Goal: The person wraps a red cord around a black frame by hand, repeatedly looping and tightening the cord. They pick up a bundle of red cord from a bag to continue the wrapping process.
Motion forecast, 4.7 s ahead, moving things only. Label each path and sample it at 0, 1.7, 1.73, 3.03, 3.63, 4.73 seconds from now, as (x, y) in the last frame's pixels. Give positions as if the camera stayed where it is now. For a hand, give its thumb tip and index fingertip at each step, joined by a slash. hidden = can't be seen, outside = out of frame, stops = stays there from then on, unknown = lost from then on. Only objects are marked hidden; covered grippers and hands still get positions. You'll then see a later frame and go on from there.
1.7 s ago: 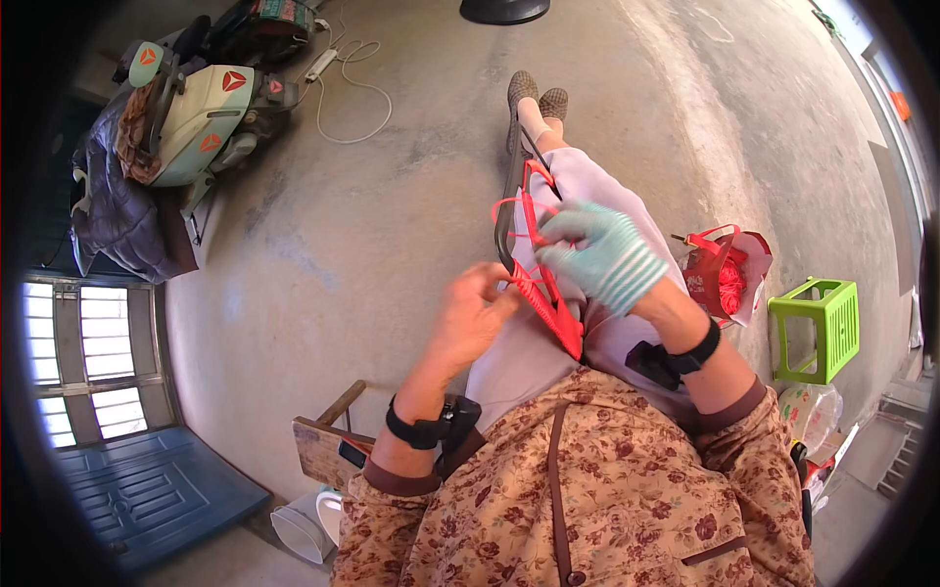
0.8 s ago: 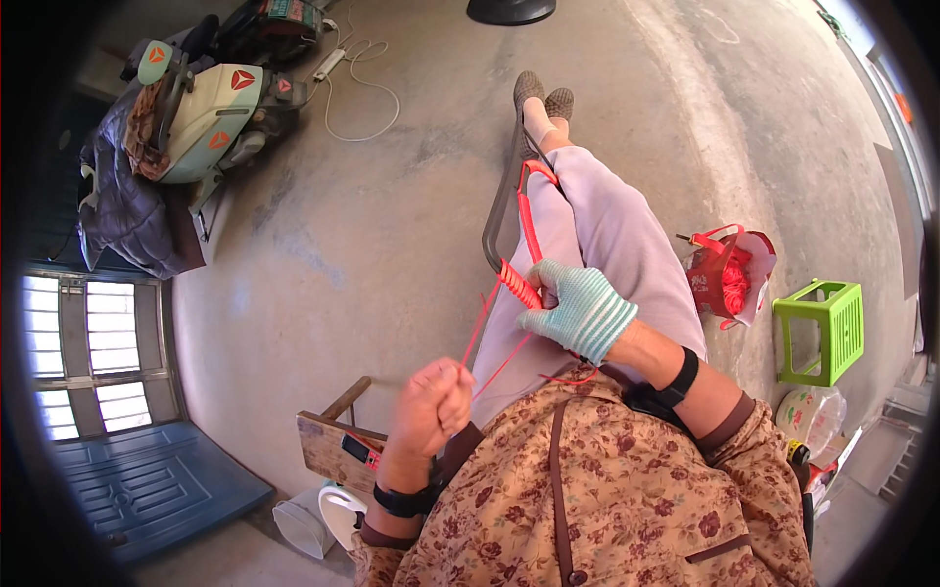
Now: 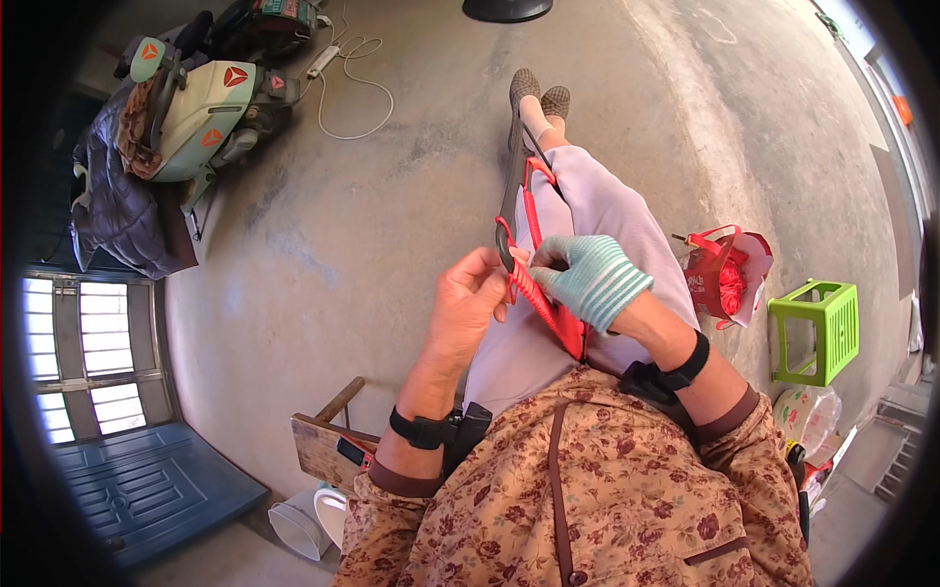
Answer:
black frame with red-wrapped ring: (530, 239) (520, 237) (522, 237) (519, 245) (513, 252) (528, 242)
red cord: (511, 258) (508, 260) (510, 258) (486, 301) (492, 301) (522, 263)
left hand: (509, 265)/(522, 253) (510, 267)/(514, 268) (516, 269)/(521, 270) (464, 322)/(472, 314) (477, 297)/(485, 280) (502, 278)/(503, 251)
right hand: (537, 274)/(547, 273) (528, 267)/(531, 255) (530, 266)/(531, 254) (540, 340)/(553, 313) (531, 347)/(543, 327) (545, 268)/(540, 264)

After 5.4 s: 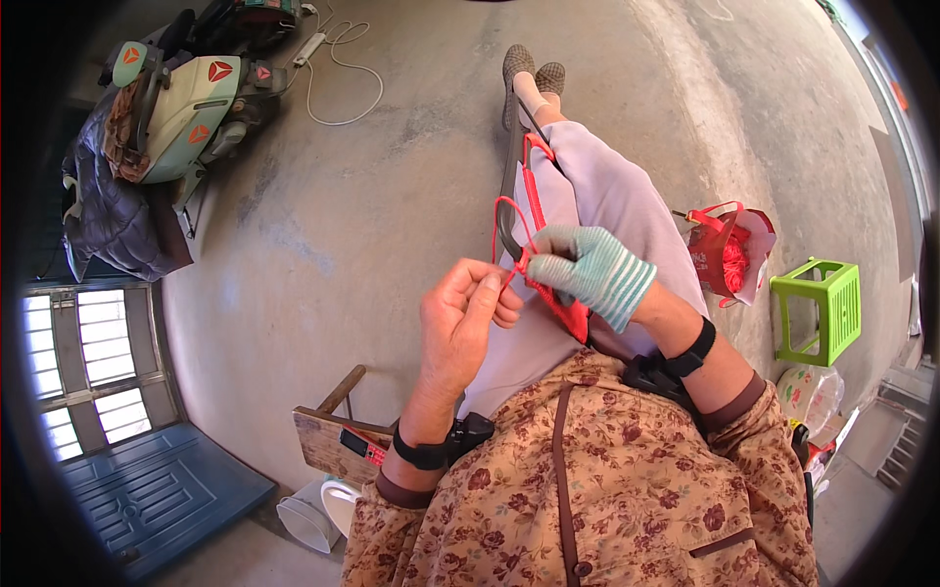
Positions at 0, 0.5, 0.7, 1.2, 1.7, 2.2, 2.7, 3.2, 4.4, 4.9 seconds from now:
red cord: (519, 264) (519, 245) (512, 245) (491, 253) (522, 311) (530, 248) (517, 239) (531, 222) (495, 268) (507, 247)
left hand: (497, 275)/(507, 284) (504, 263)/(512, 265) (511, 254)/(518, 250) (437, 277)/(450, 281) (523, 298)/(510, 268) (507, 268)/(494, 262) (517, 243)/(525, 254) (491, 255)/(499, 256) (437, 267)/(473, 258) (482, 243)/(490, 243)
right hand: (531, 264)/(533, 269) (547, 253)/(538, 255) (537, 257)/(530, 260) (541, 233)/(553, 194) (576, 333)/(560, 322) (596, 263)/(589, 263) (531, 246)/(522, 229) (575, 220)/(573, 213) (562, 265)/(560, 261) (535, 248)/(533, 243)

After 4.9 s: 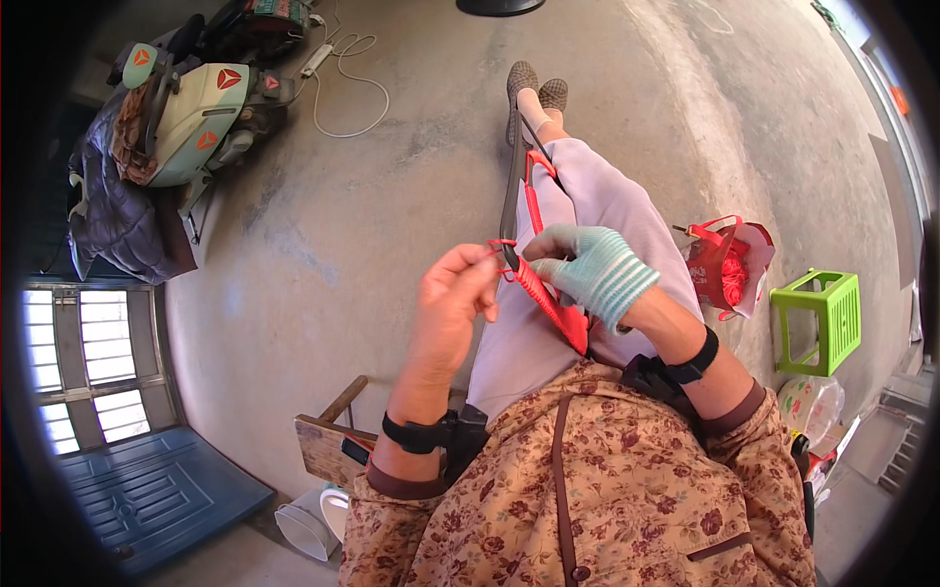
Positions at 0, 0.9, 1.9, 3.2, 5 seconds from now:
red cord: (510, 261) (520, 312) (518, 258) (498, 300) (498, 263)
left hand: (486, 257)/(493, 258) (540, 287)/(512, 262) (526, 269)/(525, 269) (481, 326)/(491, 333) (475, 277)/(477, 281)
right hand: (537, 263)/(535, 258) (552, 326)/(551, 341) (531, 248)/(531, 244) (529, 314)/(546, 288) (530, 260)/(537, 229)

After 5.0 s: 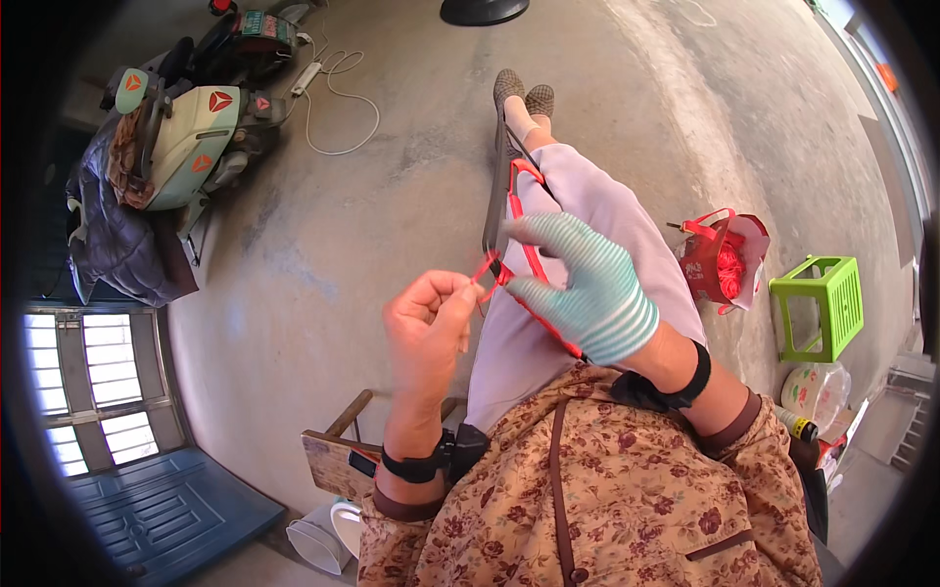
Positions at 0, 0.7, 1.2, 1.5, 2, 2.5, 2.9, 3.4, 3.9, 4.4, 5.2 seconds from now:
black frame with red-wrapped ring: (517, 247) (528, 245) (531, 243) (527, 242) (526, 242) (527, 242) (528, 242) (534, 246) (602, 313) (519, 316) (503, 308)
red cord: (488, 271) (526, 279) (546, 280) (545, 289) (544, 295) (547, 297) (549, 298) (562, 305) (694, 432) (670, 326) (644, 326)
left hand: (465, 287)/(468, 290) (534, 284)/(517, 259) (521, 272)/(542, 257) (509, 278)/(534, 265) (503, 274)/(533, 260) (505, 273)/(534, 262) (505, 273)/(535, 262) (509, 290)/(536, 266) (578, 501)/(581, 385) (623, 344)/(631, 310) (637, 357)/(644, 312)
right hand: (518, 268)/(523, 236) (576, 238)/(560, 267) (623, 209)/(606, 245) (621, 230)/(598, 263) (611, 256)/(594, 286) (608, 258)/(591, 288) (610, 262)/(592, 292) (649, 253)/(625, 292) (834, 353)/(763, 367) (722, 277)/(710, 296) (655, 320)/(650, 329)

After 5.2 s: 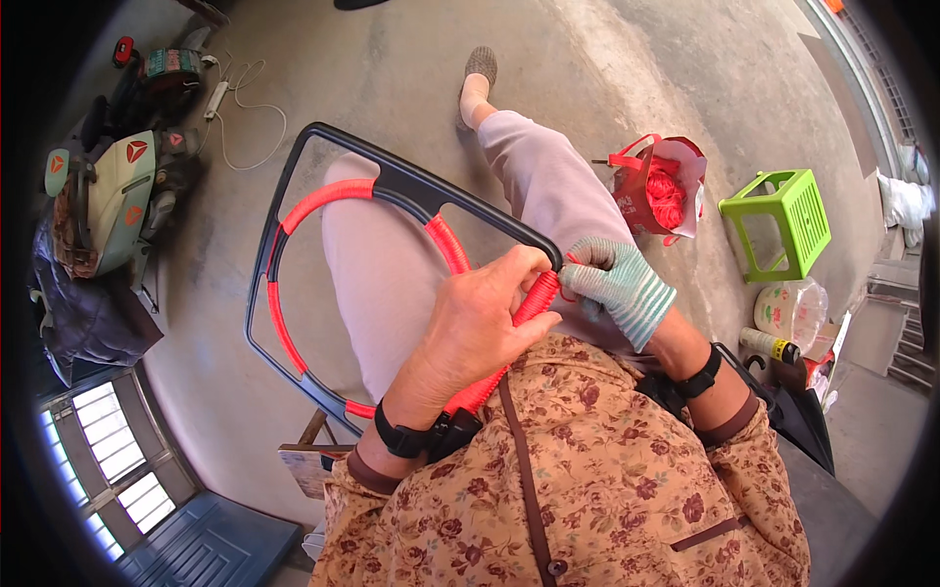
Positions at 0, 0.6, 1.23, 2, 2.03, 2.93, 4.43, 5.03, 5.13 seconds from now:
black frame with red-wrapped ring: (385, 293) (365, 299) (384, 307) (381, 306) (385, 306) (373, 320) stops
red cord: (551, 280) (535, 280) (576, 298) (564, 290) (564, 289) (507, 268) (531, 268) stops
left hand: (549, 317)/(542, 266) (534, 307)/(521, 273) (552, 293)/(559, 285) (559, 279)/(554, 302) (559, 278)/(549, 301) (499, 281)/(482, 256) (523, 285)/(539, 259) stops
right hand: (563, 272)/(563, 281) (541, 281)/(547, 292) (629, 300)/(626, 304) (628, 260)/(622, 281) (624, 259)/(619, 272) (541, 254)/(536, 246) (553, 262)/(551, 262) (548, 271)/(544, 275) (562, 292)/(559, 290)

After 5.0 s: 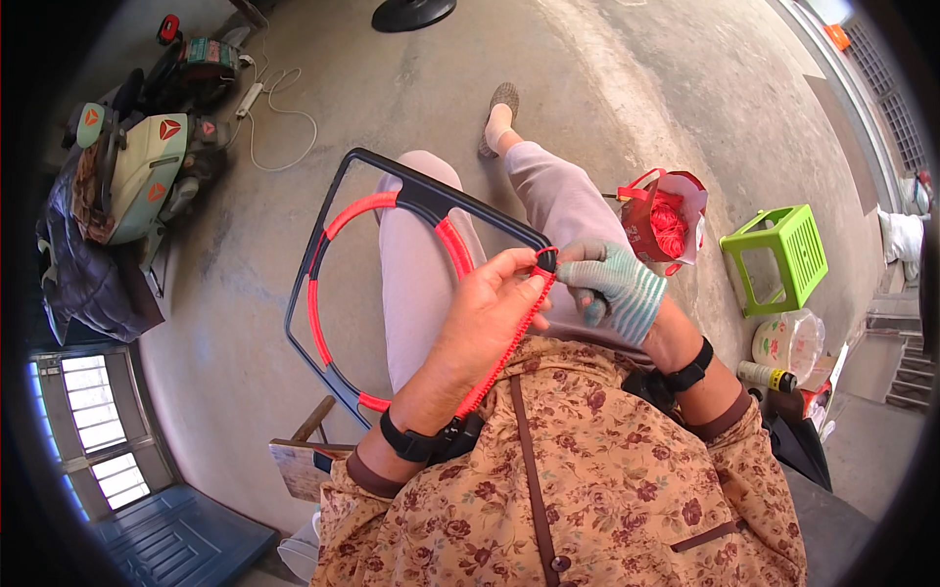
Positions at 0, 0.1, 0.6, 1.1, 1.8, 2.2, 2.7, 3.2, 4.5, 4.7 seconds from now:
black frame with red-wrapped ring: (402, 298) (400, 297) (395, 296) (391, 297) (391, 296) (392, 296) (386, 299) (376, 301) (384, 302) (388, 296)
red cord: (543, 269) (546, 266) (545, 271) (546, 263) (529, 264) (529, 257) (531, 257) (530, 254) (529, 273) (532, 267)
left hand: (540, 277)/(550, 263) (542, 276)/(551, 261) (547, 285)/(539, 270) (525, 265)/(521, 260) (507, 262)/(506, 249) (507, 249)/(506, 242) (522, 256)/(518, 251) (519, 254)/(515, 253) (528, 281)/(510, 261) (533, 282)/(508, 255)
right hand: (562, 269)/(557, 275) (573, 286)/(570, 287) (577, 267)/(574, 273) (572, 229)/(566, 225) (526, 259)/(522, 255) (565, 224)/(547, 227) (538, 256)/(530, 257) (541, 252)/(534, 250) (550, 279)/(546, 275) (549, 255)/(542, 264)

